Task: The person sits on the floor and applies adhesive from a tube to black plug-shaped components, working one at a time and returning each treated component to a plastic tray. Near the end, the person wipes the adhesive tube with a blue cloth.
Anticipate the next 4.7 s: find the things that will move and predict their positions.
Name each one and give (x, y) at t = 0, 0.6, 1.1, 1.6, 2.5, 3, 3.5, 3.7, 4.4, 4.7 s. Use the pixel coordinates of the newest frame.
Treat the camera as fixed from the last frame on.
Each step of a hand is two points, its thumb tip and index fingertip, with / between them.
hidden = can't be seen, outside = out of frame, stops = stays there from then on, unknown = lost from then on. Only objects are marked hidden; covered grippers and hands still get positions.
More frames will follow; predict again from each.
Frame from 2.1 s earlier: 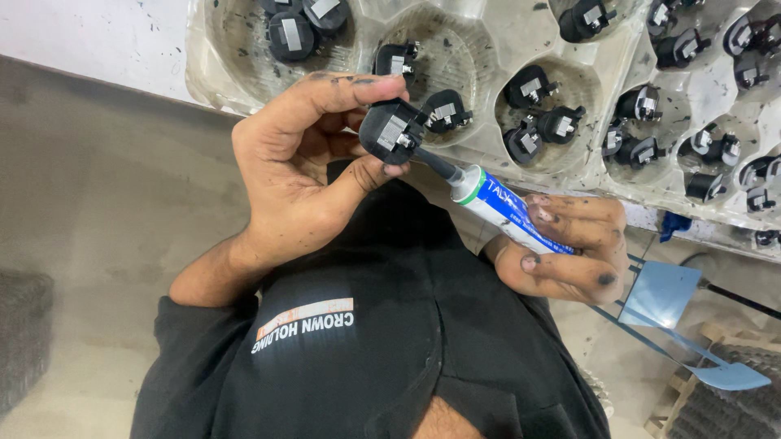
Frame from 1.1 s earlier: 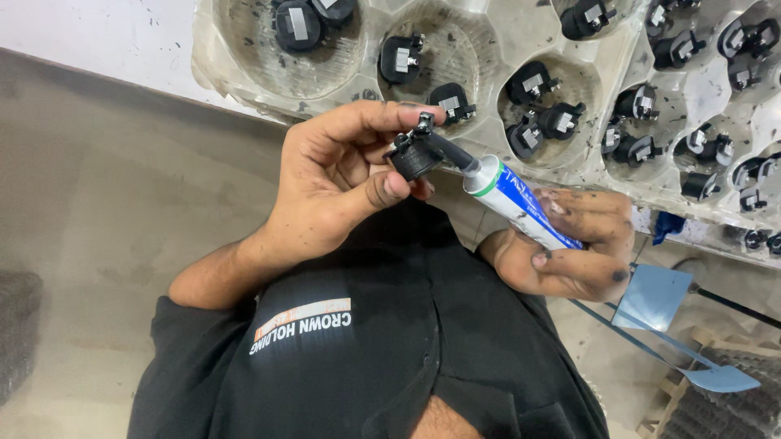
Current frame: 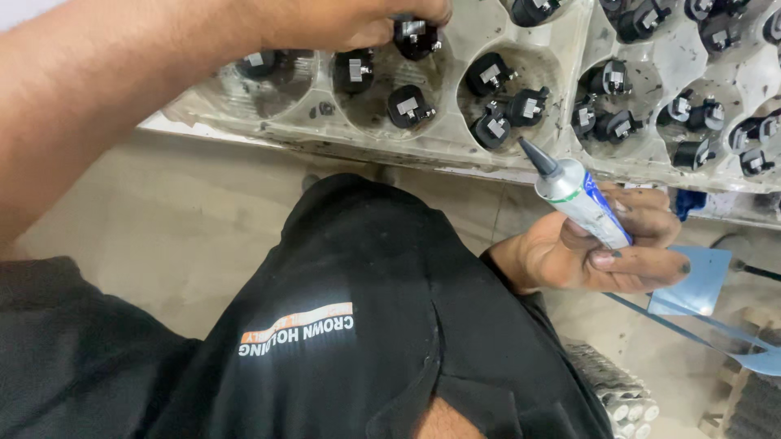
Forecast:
blue and white adhesive tube: (581, 202) (569, 197) (549, 176) (576, 162) (466, 193) (466, 193) (471, 192) (465, 191) (482, 186) (473, 186)
black plug-shaped component: (255, 62) (255, 62) (259, 55) (248, 128) (328, 135) (342, 137) (337, 131) (334, 131) (361, 150) (357, 151)
left hand: (405, 36)/(436, 15) (402, 41)/(418, 23) (290, 78)/(241, 52) (253, 160)/(217, 102) (349, 149)/(317, 99) (347, 151)/(335, 110) (353, 148)/(331, 100) (352, 156)/(328, 96) (356, 181)/(364, 125) (349, 177)/(359, 127)
right hand: (594, 210)/(619, 250) (585, 204)/(609, 245) (554, 193)/(593, 218) (569, 183)/(622, 210) (532, 241)/(512, 230) (494, 249)/(518, 228) (473, 254)/(526, 231) (491, 242)/(523, 227) (499, 189)/(528, 226) (506, 185)/(526, 226)

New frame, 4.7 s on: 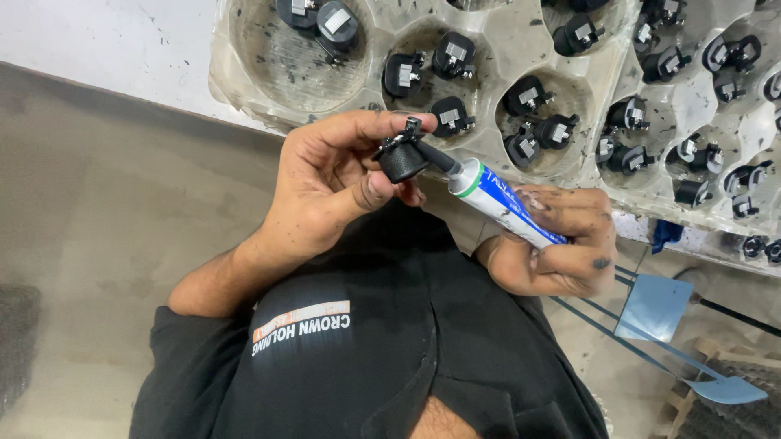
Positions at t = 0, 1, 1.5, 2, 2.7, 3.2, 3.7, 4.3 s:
blue and white adhesive tube: (497, 201) (534, 200) (535, 199) (552, 187) (472, 202) (468, 197) (469, 198) (492, 194)
black plug-shaped component: (402, 155) (307, 76) stops
black plug-shaped component: (298, 9) (298, 9) (298, 9) (314, 48) (346, 124) (355, 122) (357, 119) (375, 148)
left hand: (385, 180)/(398, 131) (271, 56)/(307, 35) unknown
right hand: (531, 204)/(542, 245) (557, 230)/(584, 242) (549, 220)/(582, 242) (546, 207)/(588, 239) (518, 233)/(515, 237) (500, 212)/(518, 229) (503, 212)/(521, 233) (513, 197)/(532, 234)

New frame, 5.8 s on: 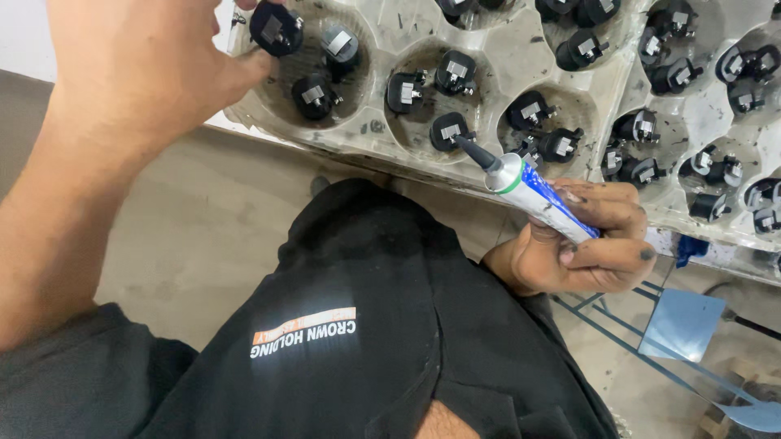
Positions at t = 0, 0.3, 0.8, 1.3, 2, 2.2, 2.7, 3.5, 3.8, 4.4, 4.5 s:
blue and white adhesive tube: (535, 198) (530, 200) (524, 206) (555, 210) (497, 212) (494, 210) (489, 212) (522, 221) (506, 214) (505, 208) (511, 208)
black plug-shaped component: (276, 29) (287, 38) hidden hidden (289, 39) stops
black plug-shaped component: (339, 46) (339, 46) (349, 45) (395, 77) (382, 147) (380, 143) (385, 147) (404, 169) (409, 178) (396, 168) (387, 159)
left hand: (243, 54)/(231, 21) (262, 51)/(274, 14) (350, 68)/(309, 48) (380, 108)/(350, 69) (390, 158)/(370, 117) (392, 154)/(376, 107) (394, 161)/(382, 115) (404, 200)/(400, 137) (400, 208)/(404, 151) (391, 189)/(388, 131) (391, 184)/(382, 124)
right hand: (539, 209)/(578, 236) (537, 215)/(573, 238) (522, 215)/(564, 243) (558, 220)/(587, 255) (548, 228)/(542, 248) (550, 250)/(535, 250) (528, 234)/(538, 249) (544, 223)/(558, 258) (546, 244)/(547, 256) (544, 216)/(555, 251) (543, 215)/(558, 251)

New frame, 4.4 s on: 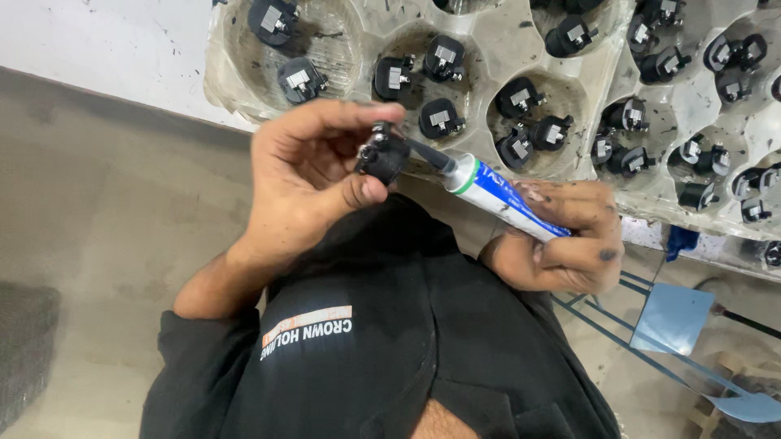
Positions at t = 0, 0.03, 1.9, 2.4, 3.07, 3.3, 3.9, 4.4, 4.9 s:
blue and white adhesive tube: (495, 196) (502, 196) (541, 198) (484, 200) (483, 192) (483, 190) (483, 195) (496, 200) (495, 194)
black plug-shaped component: (384, 154) (375, 145) (330, 39) stops
black plug-shaped component: hidden hidden outside (372, 125) (381, 123) (382, 121) (380, 123) (406, 161) (401, 152)
left hand: (379, 176)/(376, 117) (380, 170)/(369, 109) (327, 36)/outside (381, 136)/(364, 86) (377, 144)/(378, 88) (381, 142)/(378, 86) (391, 150)/(378, 90) (395, 192)/(401, 135) (385, 178)/(396, 133)
right hand: (534, 203)/(546, 239) (534, 202)/(549, 239) (541, 207)/(586, 229) (527, 219)/(531, 237) (529, 207)/(534, 236) (541, 206)/(534, 233) (542, 215)/(533, 234) (519, 256)/(537, 238) (548, 235)/(538, 231)

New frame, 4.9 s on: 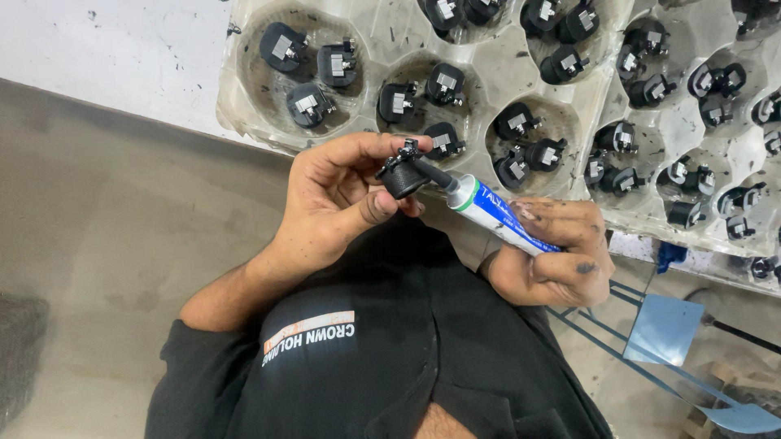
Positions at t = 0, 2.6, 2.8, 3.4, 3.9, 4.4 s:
blue and white adhesive tube: (493, 213) (548, 181) (530, 197) (478, 207) stops
black plug-shaped component: hidden outside (304, 121) (366, 139) (375, 137) (373, 133)
left hand: (388, 197)/(398, 153) (294, 35)/outside (337, 157)/(301, 84) (372, 152)/(356, 109) (374, 157)/(369, 107) (375, 152)/(363, 104)
right hand: (545, 254)/(534, 249) (542, 192)/(577, 233) (528, 200)/(572, 228) (536, 223)/(520, 246) (535, 212)/(520, 243) (557, 225)/(527, 249)

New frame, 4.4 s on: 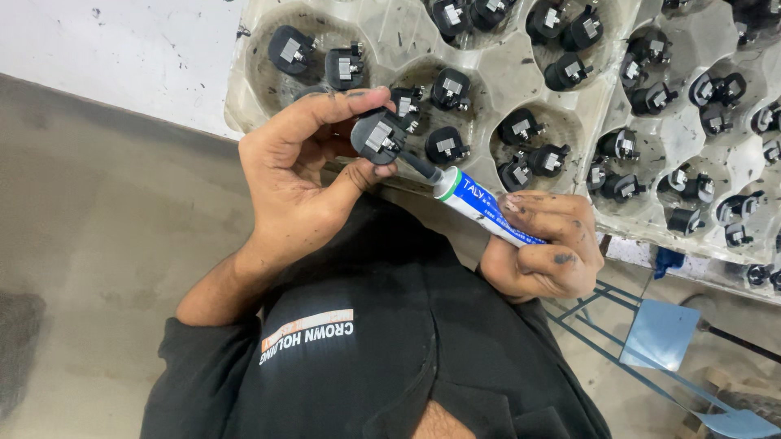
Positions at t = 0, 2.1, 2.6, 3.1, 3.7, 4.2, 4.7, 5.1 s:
blue and white adhesive tube: (480, 205) (566, 210) (549, 152) (540, 150) (507, 156) (516, 182) (501, 220) (493, 222)
right hand: (560, 230)/(529, 253) (565, 222)/(599, 258) (545, 173)/(581, 215) (537, 167)/(564, 212) (533, 182)/(507, 223) (533, 194)/(549, 231) (566, 267)/(540, 260) (573, 266)/(539, 262)

